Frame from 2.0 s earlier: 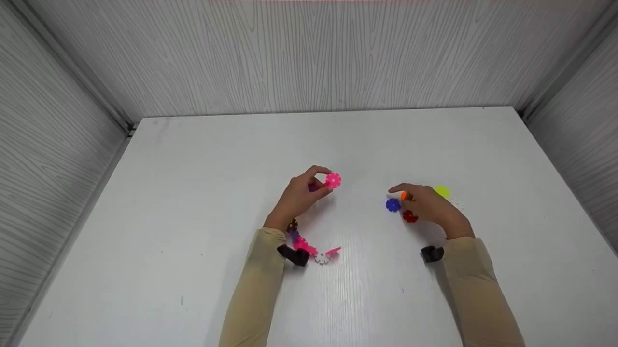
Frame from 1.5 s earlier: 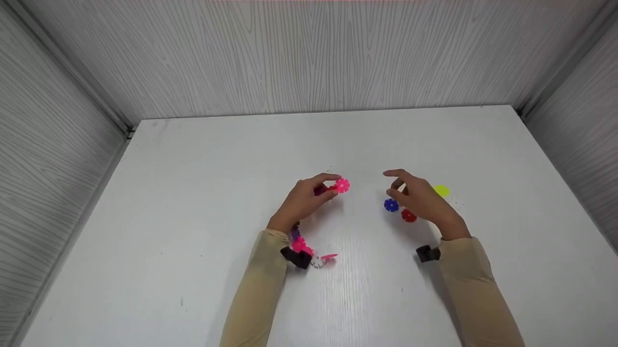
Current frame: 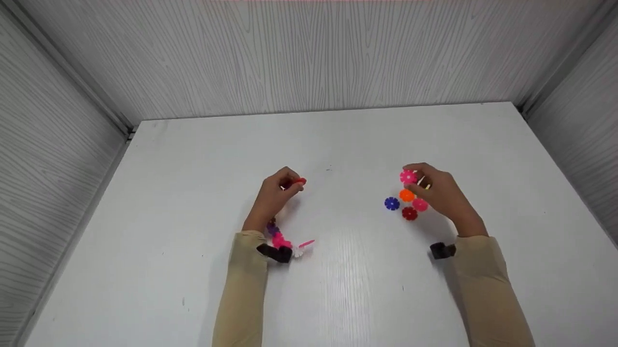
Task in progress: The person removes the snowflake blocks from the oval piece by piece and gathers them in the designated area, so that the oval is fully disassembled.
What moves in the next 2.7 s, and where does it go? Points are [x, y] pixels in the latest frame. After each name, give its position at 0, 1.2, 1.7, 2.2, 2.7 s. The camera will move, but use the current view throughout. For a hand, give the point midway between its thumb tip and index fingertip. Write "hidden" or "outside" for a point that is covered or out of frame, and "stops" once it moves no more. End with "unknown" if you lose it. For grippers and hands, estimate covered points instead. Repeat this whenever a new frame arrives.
red snowflake block: [300, 181] [310, 183] [315, 184] [320, 185] hidden
right hand: [400, 176] [413, 173] [404, 170] [399, 172] unknown

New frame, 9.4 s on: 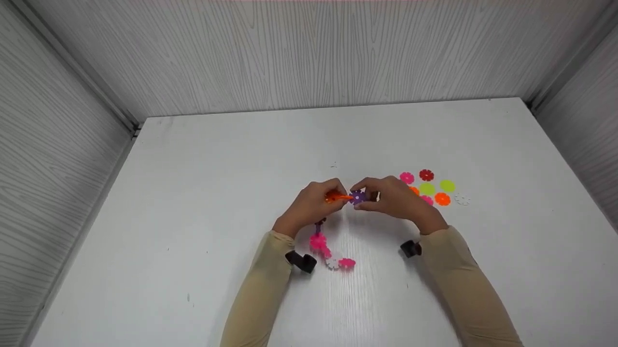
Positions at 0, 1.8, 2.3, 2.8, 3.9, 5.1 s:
chain of linked snowflake blocks: [318, 228] [313, 221] [270, 211] [283, 215] [292, 217] [295, 218]
purple snowflake block: [357, 197] [356, 192] [433, 161] [420, 162] [454, 163] [466, 181]
orange snowflake block: [344, 198] [343, 191] [289, 174] [306, 181] [318, 185] [328, 190]
orange snowflake block: [332, 197] [330, 190] [276, 177] [294, 182] [307, 186] [315, 187]
left hand: [341, 196] [338, 190] [289, 175] [301, 180] [312, 185] [317, 185]
right hand: [349, 197] [352, 190] [413, 165] [407, 164] [449, 156] [460, 175]

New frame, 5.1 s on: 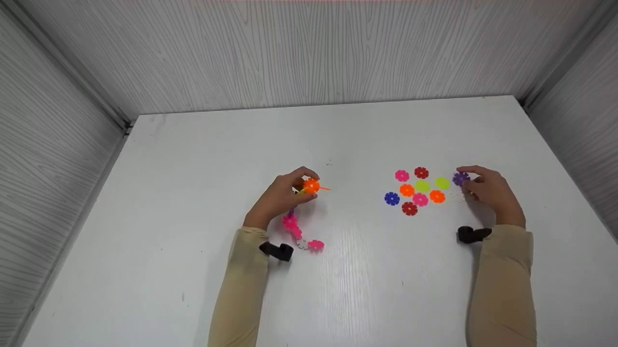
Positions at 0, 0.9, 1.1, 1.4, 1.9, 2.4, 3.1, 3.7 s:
chain of linked snowflake blocks: [291, 217] [292, 217] [297, 218] [307, 220] [311, 220] [314, 223] [314, 224] [305, 218]
orange snowflake block: [323, 188] [331, 191] [334, 190] [340, 188] [343, 189] stops
orange snowflake block: [311, 185] [319, 186] [322, 187] [327, 186] [331, 188] stops
left hand: [312, 184] [318, 183] [320, 184] [323, 184] [328, 185] [334, 188] [337, 191] [333, 188]
right hand: [455, 172] [416, 149] [404, 152] [384, 158] [350, 183] [340, 193] stops

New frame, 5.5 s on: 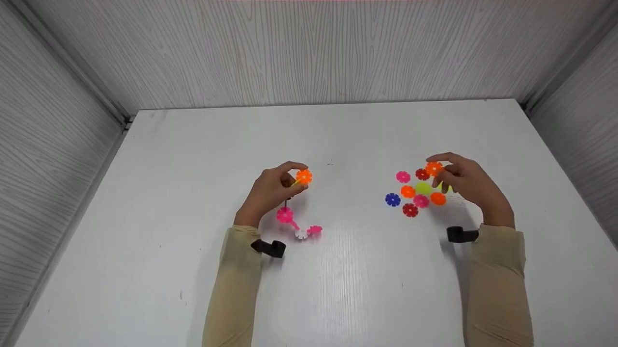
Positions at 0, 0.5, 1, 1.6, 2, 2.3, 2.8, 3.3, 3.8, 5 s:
chain of linked snowflake blocks: [285, 209] [287, 210] [285, 211] [286, 210] [288, 210] [291, 213] [290, 214] [292, 214] [293, 214] [297, 218]
orange snowflake block: [434, 168] [437, 180] [433, 207] [429, 216] stops
orange snowflake block: [304, 176] [305, 178] [304, 178] [304, 176] [311, 179] [316, 181] [321, 185] [325, 187] [327, 190] [336, 197]
left hand: [303, 174] [304, 174] [304, 175] [303, 174] [308, 175] [311, 178] [313, 183] [317, 184] [318, 186] [324, 194]
right hand: [426, 162] [431, 174] [431, 202] [427, 209] [421, 193] [404, 186] [373, 183] [343, 186] [330, 190] [331, 196]

